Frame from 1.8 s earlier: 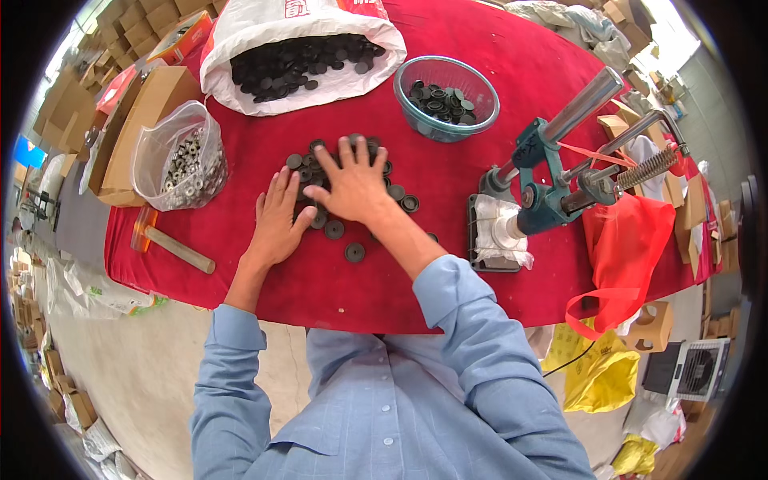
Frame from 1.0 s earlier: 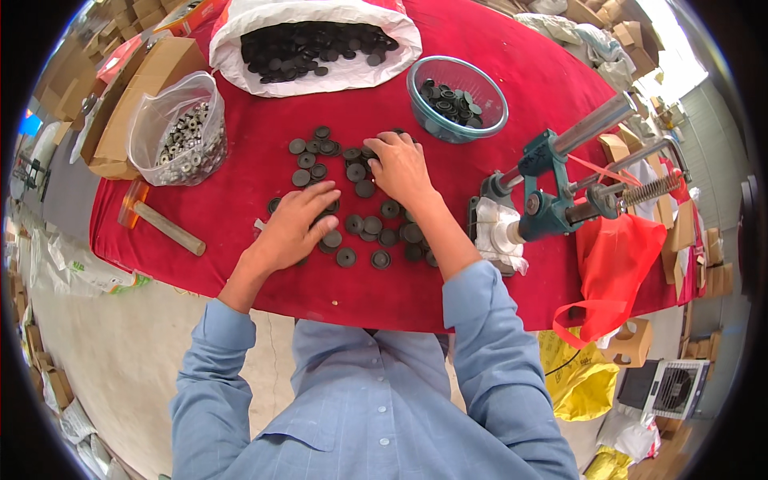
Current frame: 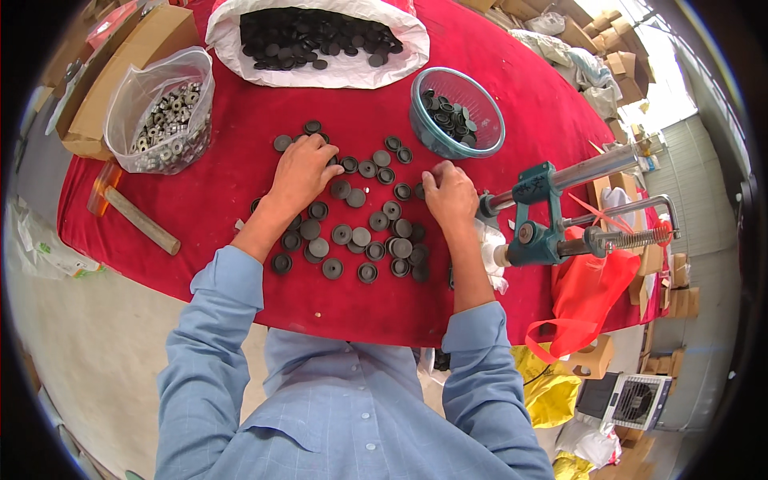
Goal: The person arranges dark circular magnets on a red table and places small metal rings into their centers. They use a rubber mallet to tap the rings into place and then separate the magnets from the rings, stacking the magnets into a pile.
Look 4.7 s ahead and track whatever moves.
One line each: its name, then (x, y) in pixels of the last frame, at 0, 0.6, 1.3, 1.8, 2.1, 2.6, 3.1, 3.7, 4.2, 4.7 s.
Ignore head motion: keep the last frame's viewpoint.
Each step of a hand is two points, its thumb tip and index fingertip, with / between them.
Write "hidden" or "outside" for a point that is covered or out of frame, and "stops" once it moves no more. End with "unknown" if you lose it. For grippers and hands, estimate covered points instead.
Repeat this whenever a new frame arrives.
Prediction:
pile of dark round discs: (354, 206) (341, 207) (331, 209) (339, 208) (336, 206) (334, 205) stops
left hand: (339, 170)/(334, 153) (289, 155)/(290, 135) (270, 138)/(266, 132) (289, 186)/(291, 170) (275, 186)/(262, 181) (279, 217)/(287, 190) (273, 211)/(269, 190) (272, 218)/(273, 191) (286, 220)/(289, 203) (241, 241)/(238, 226)
right hand: (427, 177)/(437, 170) (378, 155)/(382, 143) (323, 163)/(321, 149) (346, 172)/(345, 160) (343, 175)/(345, 161) (356, 218)/(354, 195) (367, 205)/(368, 188) (311, 237)/(313, 215) (341, 219)/(346, 200) (324, 273)/(324, 246)

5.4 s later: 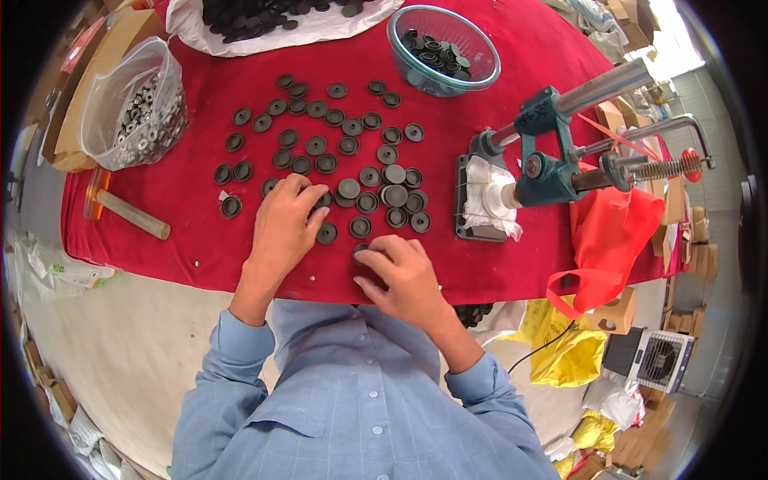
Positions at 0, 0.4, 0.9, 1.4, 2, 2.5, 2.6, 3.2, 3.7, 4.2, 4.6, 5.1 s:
left hand: (321, 214)/(320, 188) (346, 203)/(349, 172) (329, 169)/(330, 159) (380, 207)/(380, 183) (384, 212)/(383, 195) (270, 215)/(270, 204) (238, 232)/(237, 221) (238, 255)/(238, 235) (241, 252)/(240, 233) (243, 248)/(240, 230) (261, 250)/(227, 213) (325, 240)/(261, 178)
right hand: (365, 273)/(363, 261) (386, 206)/(389, 183) (405, 152)/(415, 139) (397, 178)/(402, 162) (428, 206)/(434, 198) (407, 219)/(410, 201) (397, 218)/(398, 203) (408, 211)/(418, 192) (409, 210)/(414, 194) (433, 193)/(440, 181) (418, 238)/(447, 195) (346, 208)/(392, 157)

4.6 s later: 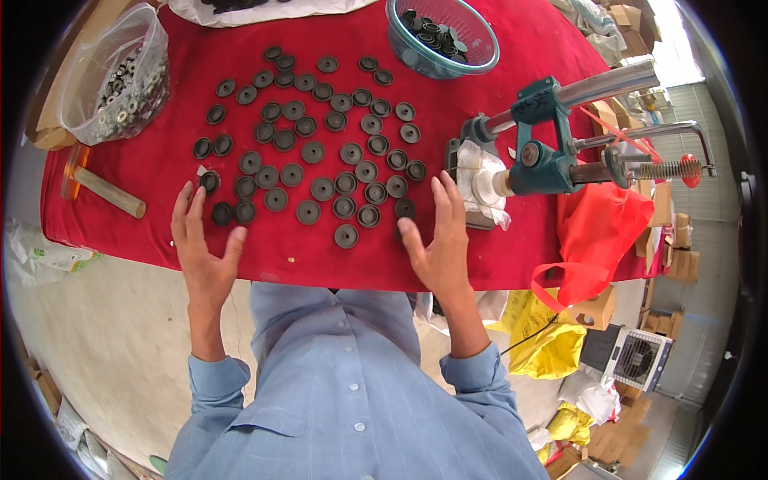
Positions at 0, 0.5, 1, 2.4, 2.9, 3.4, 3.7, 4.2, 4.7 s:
left hand: (239, 228)/(205, 188) (306, 219)/(243, 152) (252, 107)/(229, 69) (264, 231)/(230, 195) (244, 205)/(228, 183) (101, 93)/(102, 86) (134, 70)/(123, 61) (147, 70)/(125, 70) (152, 69)/(129, 68)
right hand: (405, 220)/(437, 177) (330, 186)/(381, 136) (365, 79)/(384, 55) (339, 211)/(371, 134) (345, 215)/(387, 152) (403, 153)/(413, 128) (400, 151)/(410, 128) (396, 157)/(403, 135) (400, 155)/(403, 140)

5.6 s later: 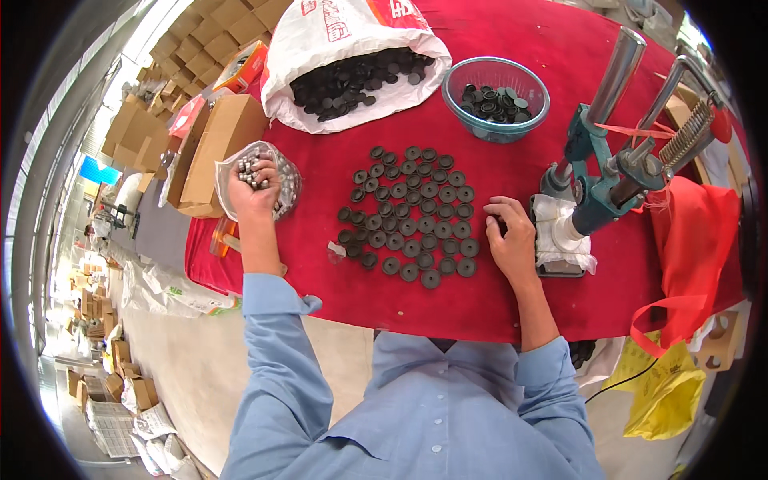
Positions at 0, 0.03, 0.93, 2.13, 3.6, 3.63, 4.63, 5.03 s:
handful of metal rings: (252, 172) (261, 171) (380, 220) (363, 214) (351, 214) (351, 215) (355, 233) (353, 230)
small metal ring: hidden hidden (429, 159) (408, 155) hidden hidden (409, 154) (409, 154)
small metal ring: hidden hidden hidden hidden hidden hidden (348, 212) (367, 161)
left hand: (234, 159)/(253, 153) (244, 157)/(264, 151) (369, 193)/(384, 205) (349, 189)/(366, 201) (335, 195)/(349, 200) (334, 195)/(348, 200) (338, 205)/(354, 213) (333, 206)/(353, 214)
right hand: (491, 218)/(488, 208) (494, 216)/(491, 207) (435, 163)/(433, 156) (415, 165)/(409, 151) (391, 173)/(384, 168) (392, 174)/(384, 169) (347, 214)/(349, 204) (368, 161)/(363, 157)

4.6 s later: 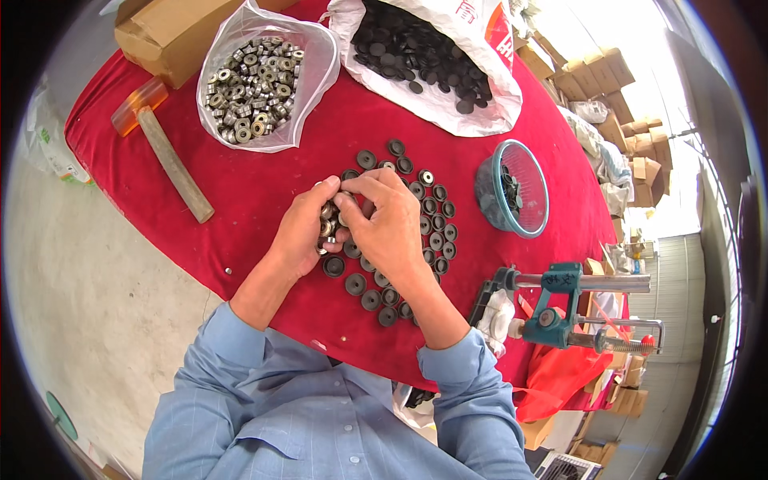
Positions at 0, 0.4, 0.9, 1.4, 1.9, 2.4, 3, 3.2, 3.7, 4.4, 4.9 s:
handful of metal rings: (331, 223) (329, 219) (328, 221) (337, 220) (351, 247) (351, 237) (333, 220) (334, 221) (339, 224) (337, 229) (336, 232)
small metal ring: (341, 196) (383, 149) (364, 158) stops
small metal ring: hidden hidden hidden hidden hidden (364, 202) (370, 172) (370, 177) stops
left hand: (331, 177)/(344, 201) (321, 173)/(342, 200) (321, 173)/(341, 201) (335, 174)/(351, 210) (361, 190)/(371, 245) (349, 184)/(365, 226) (329, 178)/(345, 209) (331, 179)/(347, 211) (344, 186)/(352, 219) (344, 192)/(355, 219) (340, 193)/(352, 220)
right hand: (342, 199)/(346, 187) (385, 151)/(384, 142) (377, 174)/(368, 156) (384, 178)/(372, 149) (367, 222)/(353, 217) (365, 207)/(356, 199) (374, 181)/(372, 172) (377, 189)/(373, 176) (383, 197)/(375, 175) (430, 194)/(431, 184) (418, 200)/(417, 186)

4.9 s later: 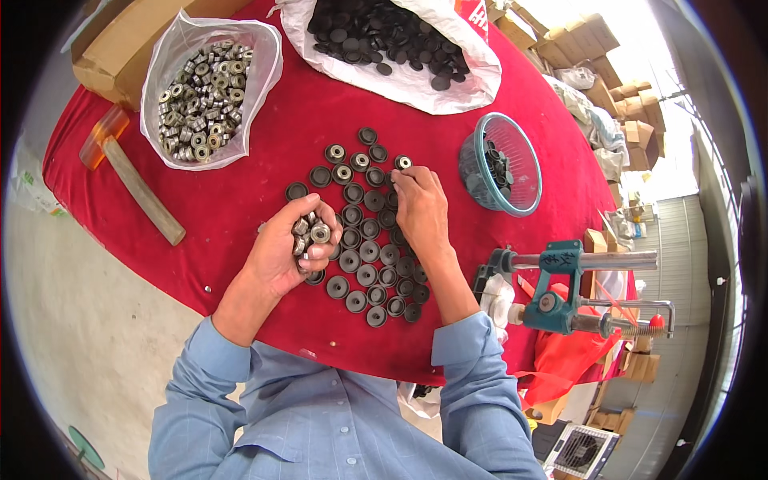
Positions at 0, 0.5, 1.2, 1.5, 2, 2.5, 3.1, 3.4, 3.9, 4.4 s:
handful of metal rings: (310, 234) (288, 236) (293, 277) (305, 297) (322, 318) (325, 310) (323, 306) (325, 310) (324, 313) (328, 315)
small metal ring: hidden hidden (310, 304) (448, 225) (432, 216) stops
small metal ring: hidden hidden hidden hidden hidden hidden (350, 309) (445, 244) stops
left hand: (309, 193)/(324, 220) (282, 200)/(299, 207) (272, 247)/(290, 252) (288, 266)/(306, 273) (310, 285)/(328, 299) (310, 280)/(335, 284) (308, 276)/(334, 276) (311, 280)/(334, 284) (312, 282)/(335, 289) (312, 285)/(337, 293)
right hand: (398, 187)/(395, 173) (399, 205)/(397, 180) (307, 308)/(307, 289) (439, 231)/(449, 221) (430, 220)/(434, 212) (439, 236)/(434, 210) (358, 323)/(354, 315) (443, 250)/(447, 243) (441, 246)/(441, 237) (440, 253)/(442, 242)

